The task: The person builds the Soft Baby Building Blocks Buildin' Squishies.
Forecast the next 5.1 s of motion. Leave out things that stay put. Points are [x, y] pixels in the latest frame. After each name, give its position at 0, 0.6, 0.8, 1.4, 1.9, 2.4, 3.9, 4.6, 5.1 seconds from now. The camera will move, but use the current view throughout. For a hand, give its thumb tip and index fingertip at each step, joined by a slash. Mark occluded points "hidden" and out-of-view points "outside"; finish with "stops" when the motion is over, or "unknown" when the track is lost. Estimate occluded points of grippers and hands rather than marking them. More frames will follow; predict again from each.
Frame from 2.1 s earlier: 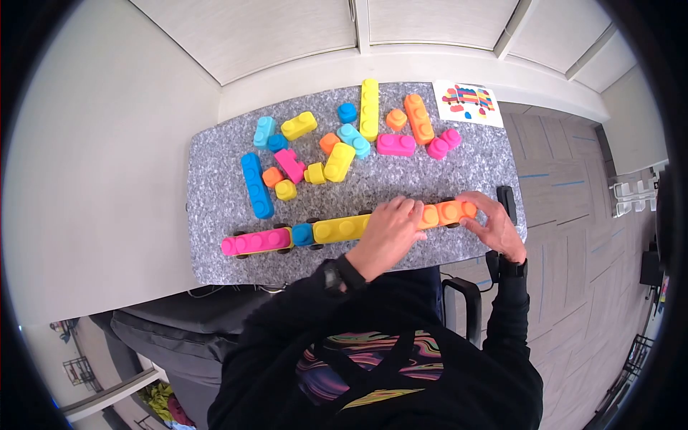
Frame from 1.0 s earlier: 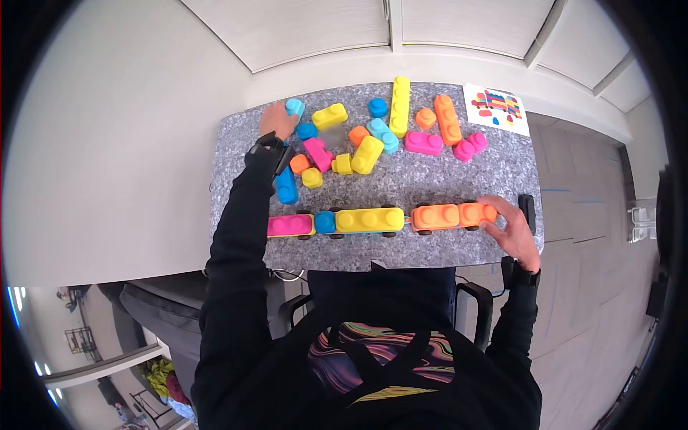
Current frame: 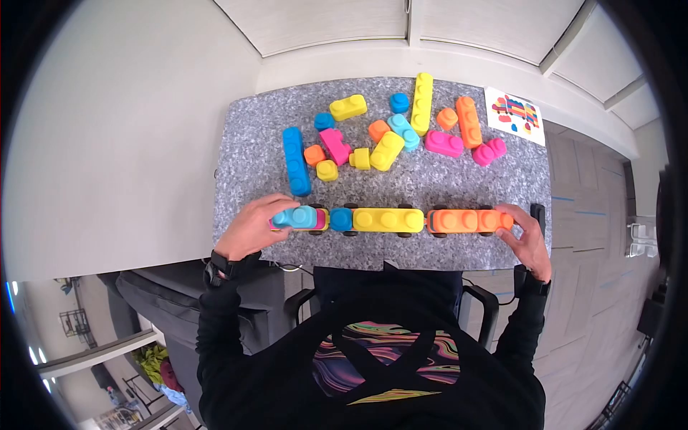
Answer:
yellow single-stud block: [327, 170] [327, 170] [327, 170] [327, 170] [327, 170] [260, 213] [264, 221] stops
orange single-stud block: [314, 155] [314, 155] [314, 155] [314, 155] [314, 155] [314, 155] [317, 157] [272, 202] [281, 220]
left hand: [286, 228]/[297, 202] [294, 230]/[304, 204] [295, 230]/[305, 203] [308, 195]/[306, 176] [323, 173]/[323, 158] [253, 217]/[255, 203] [316, 156]/[308, 145] [263, 207]/[265, 192] [280, 226]/[282, 214]

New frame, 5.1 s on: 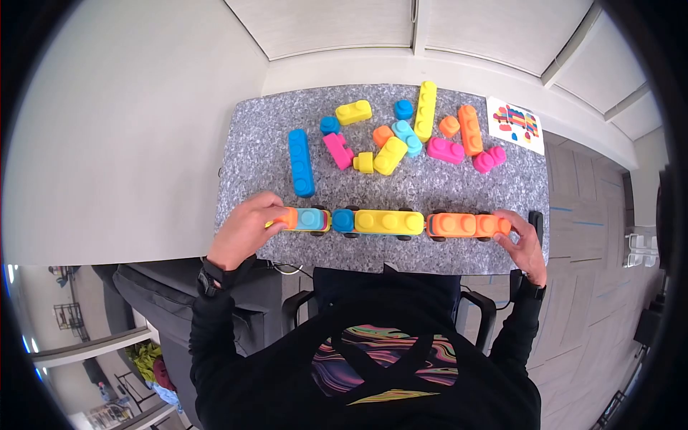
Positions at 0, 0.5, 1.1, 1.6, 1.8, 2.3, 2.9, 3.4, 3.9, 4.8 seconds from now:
pink two-stud block: [339, 150] [339, 150] [339, 150] [337, 152] [337, 156] [362, 218] stops
pink two-stud block: [445, 150] [445, 150] [445, 150] [445, 150] [445, 150] [445, 150] [445, 150] [445, 150] [445, 150] [406, 219]
left hand: [284, 224]/[286, 212] [282, 212]/[280, 201] [329, 150]/[348, 138] [318, 159]/[336, 141] [326, 173]/[332, 144] [356, 235]/[364, 201] [353, 236]/[365, 200] [356, 235]/[364, 200] [359, 236]/[360, 202] [363, 236]/[360, 202]
right hand: [496, 237]/[497, 213] [495, 237]/[497, 213] [495, 235]/[496, 212] [494, 236]/[495, 212] [495, 236]/[496, 212] [495, 236]/[495, 213] [495, 236]/[495, 213] [492, 187]/[492, 159] [456, 161]/[450, 138] [423, 231]/[409, 204]

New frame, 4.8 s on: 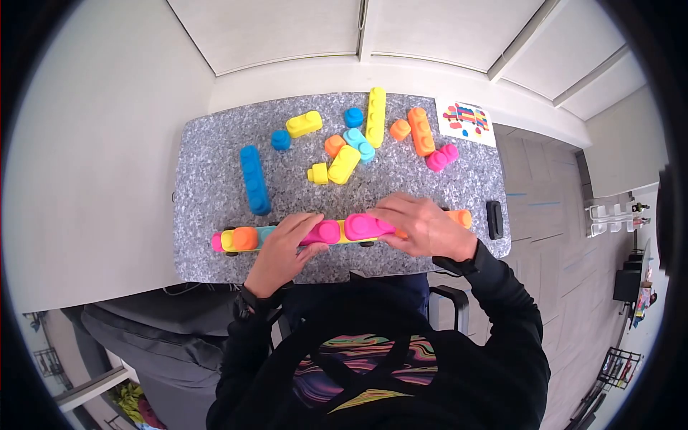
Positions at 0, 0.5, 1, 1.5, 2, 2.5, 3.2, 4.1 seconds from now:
yellow two-stud block: [344, 164] [344, 164] [344, 164] [344, 164] [344, 164] [344, 164] [360, 158] [426, 222]
right hand: [387, 235]/[370, 210] [379, 239]/[366, 216] [380, 240]/[370, 222] [380, 241]/[366, 216] [378, 242]/[365, 215] [372, 167]/[356, 145] [378, 164]/[366, 145] [441, 234]/[431, 217]

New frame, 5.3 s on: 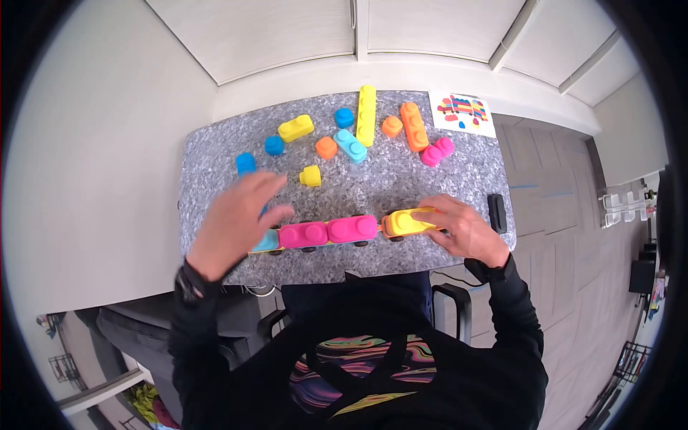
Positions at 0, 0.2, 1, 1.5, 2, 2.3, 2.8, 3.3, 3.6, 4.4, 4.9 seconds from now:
yellow single-stud block: [311, 176] [311, 176] [340, 164] [436, 236] [458, 214] [447, 214] stops
orange single-stud block: [326, 148] [326, 148] [326, 148] [326, 148] [326, 148] [326, 148] [326, 148] [326, 148] [326, 148] [331, 147] [276, 166]
left hand: [288, 211]/[281, 180] [290, 166]/[287, 144] [339, 180]/[343, 148] [425, 254]/[433, 213] [358, 248]/[357, 220] [314, 250]/[311, 230] [314, 252]/[313, 230] [313, 250]/[313, 230] [314, 251]/[312, 231] [332, 156]/[325, 141] [274, 176]/[275, 150]
right hand: [430, 231]/[417, 213] [428, 232]/[418, 213] [427, 231]/[423, 199] [455, 250]/[440, 204] [461, 225]/[459, 195] [447, 227]/[444, 200] stops

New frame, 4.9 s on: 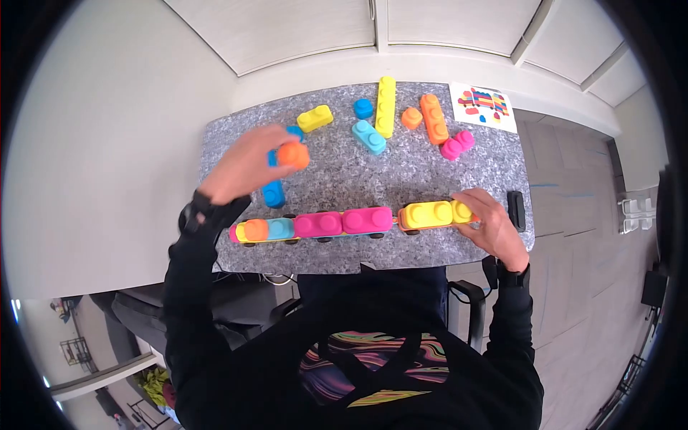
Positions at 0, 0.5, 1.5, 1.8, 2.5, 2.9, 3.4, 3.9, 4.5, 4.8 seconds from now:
orange single-stud block: [292, 156] [271, 225] [276, 228] [277, 228] [277, 229] [275, 228] [280, 225] stops
blue single-stud block: [363, 109] [363, 109] [363, 109] [363, 109] [363, 109] [362, 108] [484, 151] [486, 205] stops
left hand: [290, 165]/[292, 140] [270, 235]/[276, 210] [276, 240]/[278, 215] [281, 241]/[283, 213] [287, 237]/[282, 214] stops
right hand: [459, 223]/[456, 193] [456, 224]/[455, 193] [456, 224]/[457, 193] [476, 205]/[480, 171] [380, 108]/[369, 89] [367, 114]/[358, 95] [491, 170]/[484, 131] [494, 221]/[486, 190] [489, 218]/[482, 194] [482, 221]/[475, 192]

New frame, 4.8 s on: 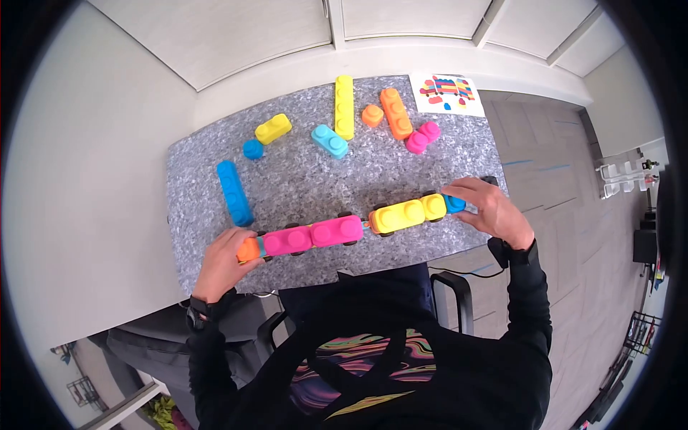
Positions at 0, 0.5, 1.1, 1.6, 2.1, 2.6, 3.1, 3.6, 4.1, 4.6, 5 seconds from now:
long blue four-stud block: [234, 193] [234, 193] [233, 194] [292, 229] [311, 235] stops
left hand: [259, 259]/[252, 234] [221, 197]/[210, 194] [245, 191]/[227, 203] [271, 251]/[271, 213] [296, 255]/[298, 218] [279, 262]/[279, 222] [276, 263]/[274, 222] [275, 263]/[275, 223] [241, 250]/[243, 190] [366, 116]/[365, 102] [366, 121]/[384, 111]
right hand: [457, 215]/[445, 187] [455, 216]/[444, 189] [455, 214]/[443, 188] [453, 215]/[443, 185] [425, 228]/[418, 178] [355, 247]/[338, 210] [354, 244]/[334, 213] [357, 243]/[338, 212] [419, 228]/[415, 186] [448, 220]/[448, 186] unknown

